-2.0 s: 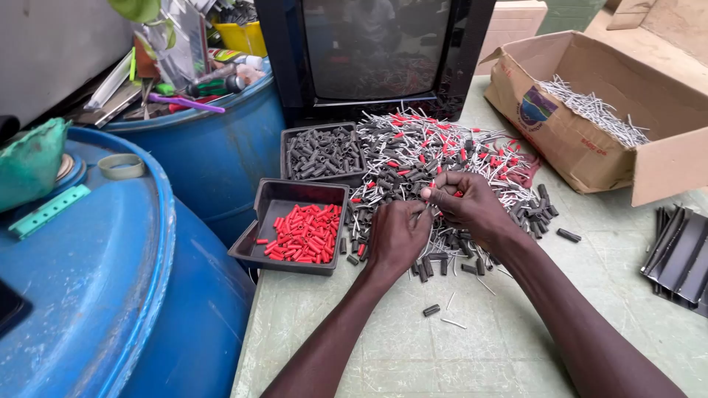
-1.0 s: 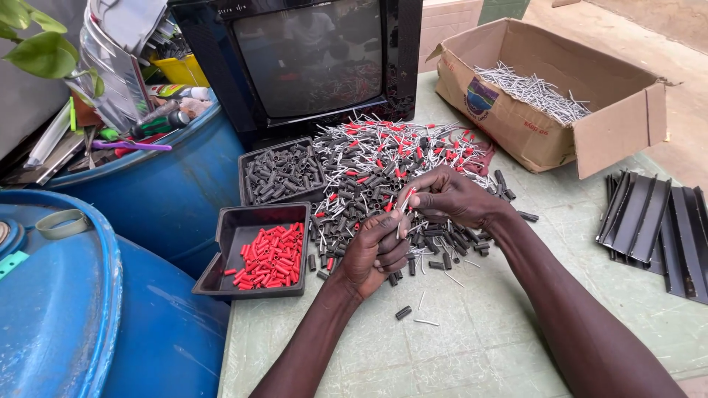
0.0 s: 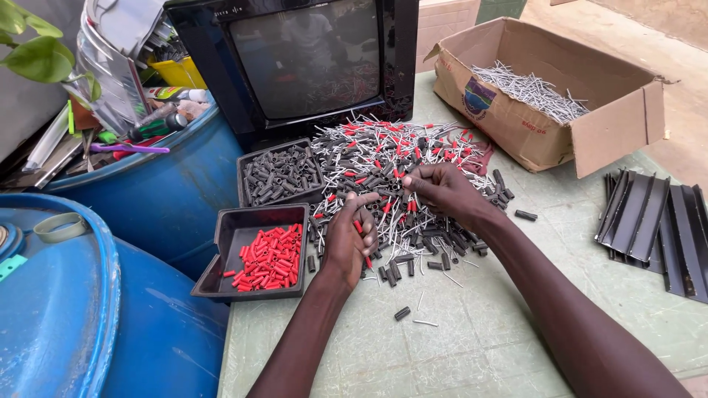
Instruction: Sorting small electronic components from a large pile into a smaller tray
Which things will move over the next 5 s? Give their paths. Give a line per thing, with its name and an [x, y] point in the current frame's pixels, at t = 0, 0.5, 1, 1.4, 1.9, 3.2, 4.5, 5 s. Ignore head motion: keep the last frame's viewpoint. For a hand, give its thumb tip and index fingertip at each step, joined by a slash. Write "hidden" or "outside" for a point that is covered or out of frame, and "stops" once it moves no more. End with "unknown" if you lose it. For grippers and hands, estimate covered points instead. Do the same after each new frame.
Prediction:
left hand: [352, 195]/[377, 196] [328, 188]/[364, 174] [338, 192]/[376, 185] [344, 193]/[376, 186] [364, 201]/[367, 204] [404, 221]/[409, 205] [405, 220]/[407, 216] [405, 214]/[409, 210]
right hand: [403, 177]/[406, 192] [365, 211]/[361, 210] [212, 209]/[226, 226] [275, 277]/[268, 274] [437, 185]/[433, 185] [413, 208]/[410, 195] [418, 183]/[415, 190] [411, 182]/[410, 195]

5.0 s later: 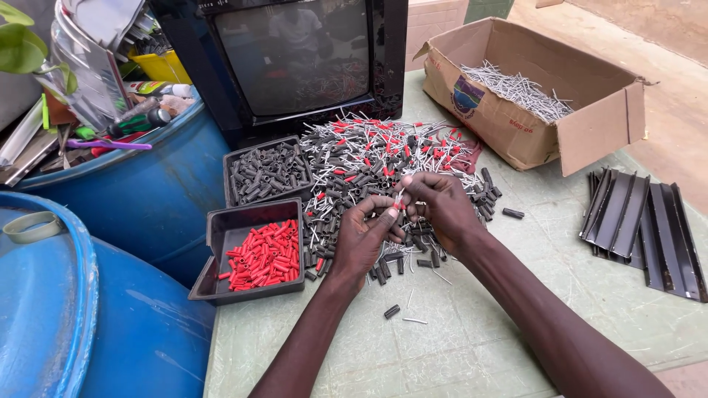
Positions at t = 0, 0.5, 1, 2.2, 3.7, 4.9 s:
bunch of white wire pieces: [399, 197] [410, 185] hidden [385, 209] [442, 186] [475, 236]
left hand: [396, 210]/[399, 206] [384, 205]/[384, 199] [391, 209]/[384, 192] [342, 209]/[353, 202] [397, 240]/[400, 232] [399, 231]/[410, 223]
right hand: [403, 178]/[401, 191] [402, 193]/[398, 191] [392, 188]/[391, 202] [391, 212]/[383, 212] [429, 166]/[426, 181] [461, 245]/[457, 242]

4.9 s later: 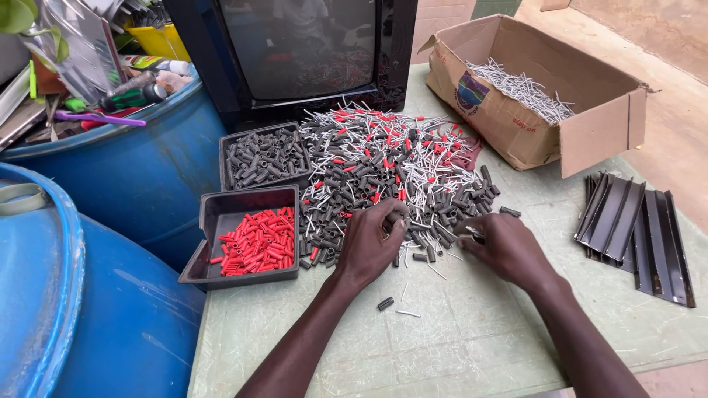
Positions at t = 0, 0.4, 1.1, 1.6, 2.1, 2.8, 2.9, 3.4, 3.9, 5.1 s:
bunch of white wire pieces: [473, 231] [471, 224] [517, 161] [553, 110] hidden hidden hidden hidden hidden hidden
left hand: [400, 223]/[411, 214] [402, 219]/[412, 207] [398, 201]/[400, 176] [398, 210]/[396, 183] [404, 217]/[409, 191] [369, 200]/[375, 176] [371, 203]/[379, 179] [385, 212]/[392, 189] [388, 214]/[395, 193] [397, 213]/[398, 203]
right hand: [460, 239]/[455, 237] [451, 224]/[447, 231] [462, 162]/[449, 179] [532, 101]/[537, 103] [503, 307]/[521, 319] [420, 179]/[412, 177] [411, 200]/[403, 187] [411, 190]/[409, 186] [415, 202]/[416, 195] [403, 188]/[399, 185]

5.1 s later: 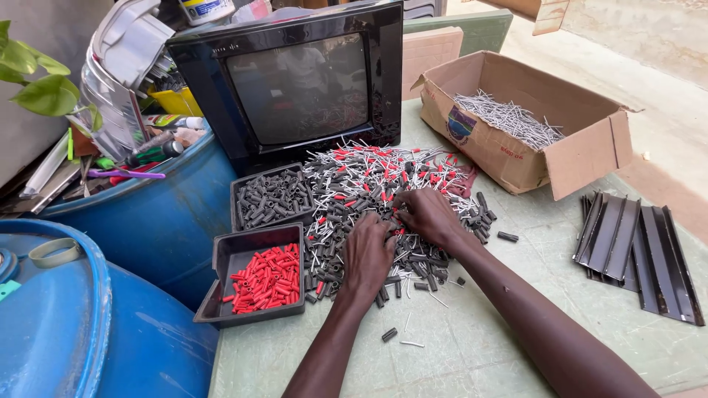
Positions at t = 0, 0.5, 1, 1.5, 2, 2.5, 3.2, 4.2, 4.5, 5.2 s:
handful of red sleeves: hidden [398, 217] [444, 208] hidden hidden hidden [406, 210] [399, 226] hidden hidden
left hand: [392, 241]/[393, 231] [388, 217]/[392, 214] [394, 240]/[392, 235] [393, 238]/[393, 241] [399, 241]/[399, 241] [402, 226]/[401, 227] [402, 222]/[407, 216] [397, 218]/[396, 211] [389, 214]/[390, 215] [350, 232]/[364, 232]
right hand: [398, 215]/[395, 214] [405, 214]/[401, 214] [425, 182]/[425, 202] [421, 191]/[420, 203] [419, 192]/[417, 202] [397, 214]/[395, 212] [403, 212]/[403, 214] [402, 233]/[393, 232] [408, 205]/[409, 212] [383, 247]/[403, 249]

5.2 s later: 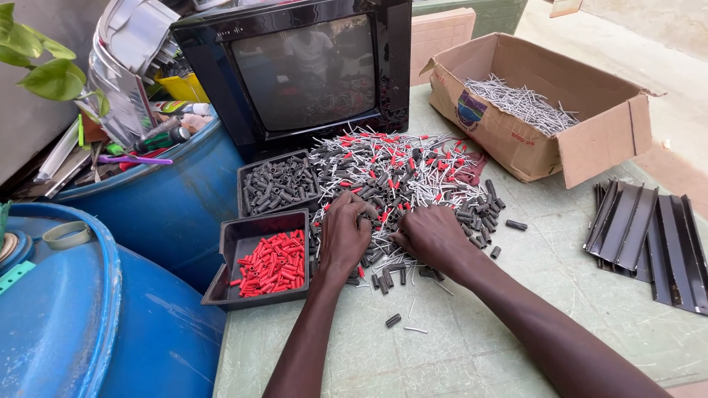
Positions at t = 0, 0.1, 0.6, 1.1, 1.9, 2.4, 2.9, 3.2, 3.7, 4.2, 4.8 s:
handful of red sleeves: hidden hidden hidden hidden hidden [442, 211] [405, 209] [401, 208] hidden hidden hidden
left hand: [360, 221]/[375, 222] [362, 221]/[376, 222] [372, 230]/[378, 229] [374, 232]/[381, 230] [380, 240]/[383, 242] [389, 224]/[384, 225] [390, 229]/[386, 224] [396, 219]/[395, 216] [396, 223]/[396, 223] [386, 225]/[404, 210] [385, 219]/[384, 217]
right hand: [393, 237]/[413, 239] [392, 238]/[408, 237] [400, 236]/[407, 236] [405, 235]/[413, 232] [398, 248]/[404, 245] [423, 180]/[419, 197] [409, 210]/[408, 216] [404, 204]/[401, 217] [448, 166]/[447, 177] [406, 212]/[410, 209] [413, 188]/[412, 195]

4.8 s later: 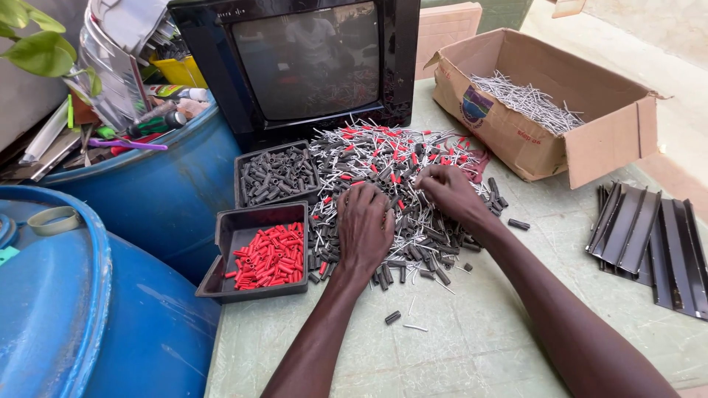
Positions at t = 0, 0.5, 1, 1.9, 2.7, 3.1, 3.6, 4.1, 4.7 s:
handful of red sleeves: hidden hidden [404, 188] hidden hidden hidden hidden [387, 199] [443, 203]
left hand: [388, 214]/[386, 211] [385, 217]/[387, 212] [387, 217]/[386, 213] [354, 184]/[365, 198] [367, 222]/[376, 220] [350, 226]/[351, 227] [366, 226]/[368, 227] [362, 216]/[363, 223] [352, 230]/[350, 225]
right hand: [417, 183]/[416, 190] [405, 203]/[400, 200] [411, 189]/[404, 186] [395, 197]/[402, 215] [388, 224]/[385, 221] [389, 213]/[390, 210] [380, 204]/[382, 221] [390, 200]/[386, 201] [430, 165]/[422, 185]

